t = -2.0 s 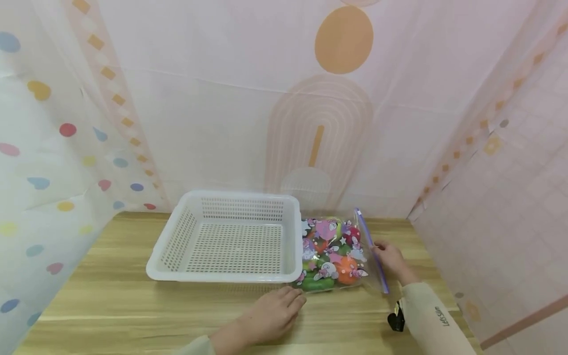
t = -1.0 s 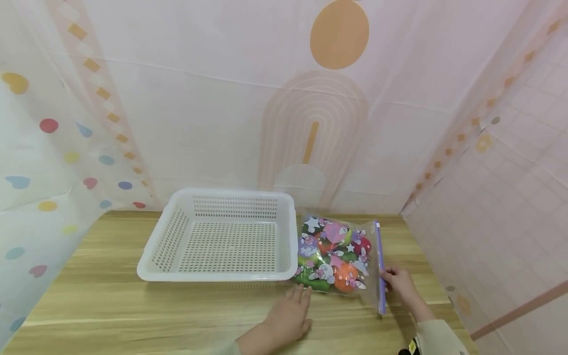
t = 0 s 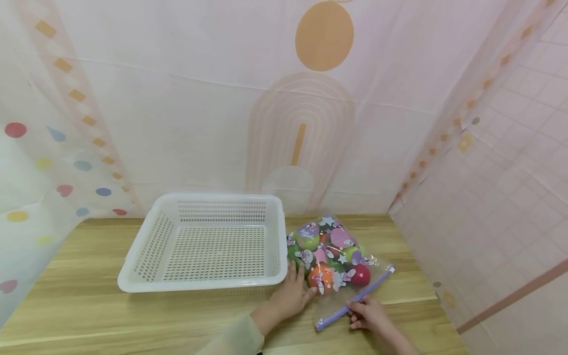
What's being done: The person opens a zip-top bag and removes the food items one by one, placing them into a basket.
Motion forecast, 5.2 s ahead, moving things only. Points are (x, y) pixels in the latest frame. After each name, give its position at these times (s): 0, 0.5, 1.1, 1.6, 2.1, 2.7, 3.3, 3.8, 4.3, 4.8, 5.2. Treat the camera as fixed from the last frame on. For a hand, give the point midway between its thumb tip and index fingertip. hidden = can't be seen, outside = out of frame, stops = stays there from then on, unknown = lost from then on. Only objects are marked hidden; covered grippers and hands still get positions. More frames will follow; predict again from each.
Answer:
printed clear zip-top bag with purple zipper: (331, 263) (324, 260) (324, 257) (324, 257) (328, 257) (331, 257) (332, 256) (332, 257) (336, 256) (340, 257) (342, 257)
red apple: (359, 275) (348, 278) (341, 276) (341, 276) (340, 269) (341, 274) (336, 265) (336, 265) (349, 272) (352, 274) (355, 275)
orange: (321, 279) (306, 274) (302, 271) (302, 269) (305, 263) (307, 266) (308, 269) (308, 269) (314, 270) (317, 269) (323, 270)
left hand: (296, 274) (317, 301) (304, 287) (300, 285) (298, 279) (326, 277) (359, 278) (351, 283) (338, 286) (323, 285) (312, 285)
right hand: (334, 303) (316, 304) (367, 277) (368, 280) (368, 275) (363, 274) (363, 276) (366, 274) (374, 275) (384, 275) (386, 275)

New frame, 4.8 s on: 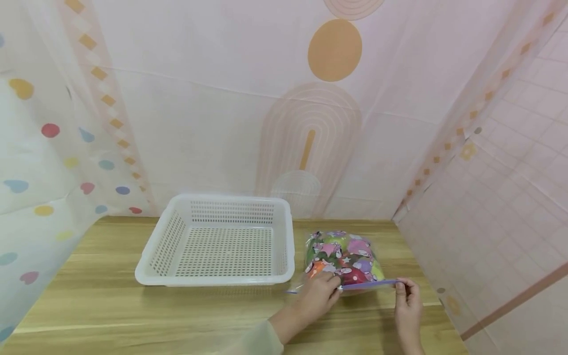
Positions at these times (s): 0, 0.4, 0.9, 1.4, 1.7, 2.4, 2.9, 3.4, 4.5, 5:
red apple: (354, 277) (357, 278) (361, 280) (364, 286) (362, 292) (362, 295) (357, 295) (347, 295) (331, 299) (330, 300)
left hand: (326, 287) (315, 286) (300, 288) (291, 292) (289, 292) (287, 294) (292, 296) (316, 303) (318, 294) (318, 299)
right hand: (385, 279) (388, 280) (396, 284) (394, 290) (377, 295) (369, 303) (373, 284) (366, 280) (360, 288) (359, 288)

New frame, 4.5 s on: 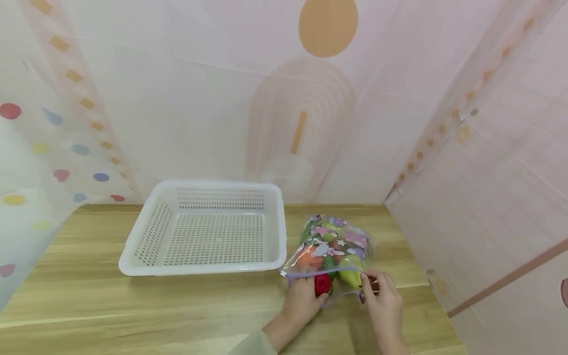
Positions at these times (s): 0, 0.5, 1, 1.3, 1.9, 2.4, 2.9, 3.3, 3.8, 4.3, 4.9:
red apple: (321, 284) (320, 286) (312, 290) (302, 284) (262, 253) (246, 243) (229, 241) (225, 248) (225, 253) (223, 256) (220, 258)
left hand: (309, 279) (309, 285) (302, 289) (292, 284) (253, 253) (237, 242) (222, 241) (217, 248) (215, 252) (216, 251) (224, 233)

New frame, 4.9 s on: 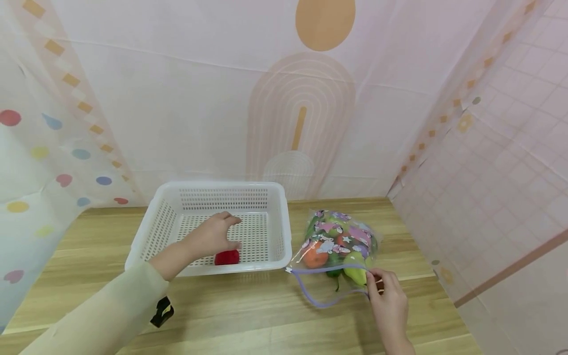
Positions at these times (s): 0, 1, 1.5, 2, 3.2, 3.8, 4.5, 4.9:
orange: (315, 254) (315, 254) (315, 254) (315, 254) (315, 254) (318, 259) (321, 263) (325, 277)
left hand: (229, 232) (259, 240) (284, 262) (306, 289) (312, 267) (309, 252) (307, 263) (314, 276)

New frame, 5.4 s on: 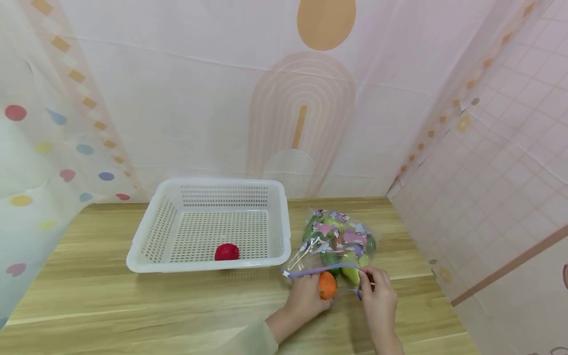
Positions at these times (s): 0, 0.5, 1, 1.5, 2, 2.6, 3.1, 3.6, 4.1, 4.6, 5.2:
orange: (326, 286) (332, 294) (331, 292) (312, 271) (273, 241) (263, 241) (259, 247) (258, 248) (256, 248) (253, 248) (251, 249)
left hand: (314, 281) (322, 293) (322, 291) (303, 269) (263, 238) (253, 240) (249, 247) (248, 247) (245, 244) (240, 242) (245, 241)

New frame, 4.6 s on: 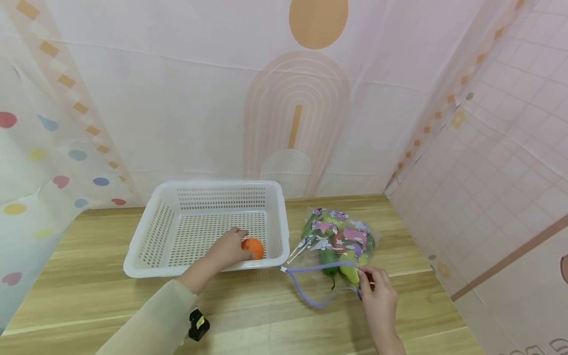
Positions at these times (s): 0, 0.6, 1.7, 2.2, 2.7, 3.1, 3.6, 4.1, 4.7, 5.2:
left hand: (239, 244) (244, 242) (274, 261) (292, 275) (307, 286) (312, 284) (321, 269) (330, 267) (339, 275) (339, 285)

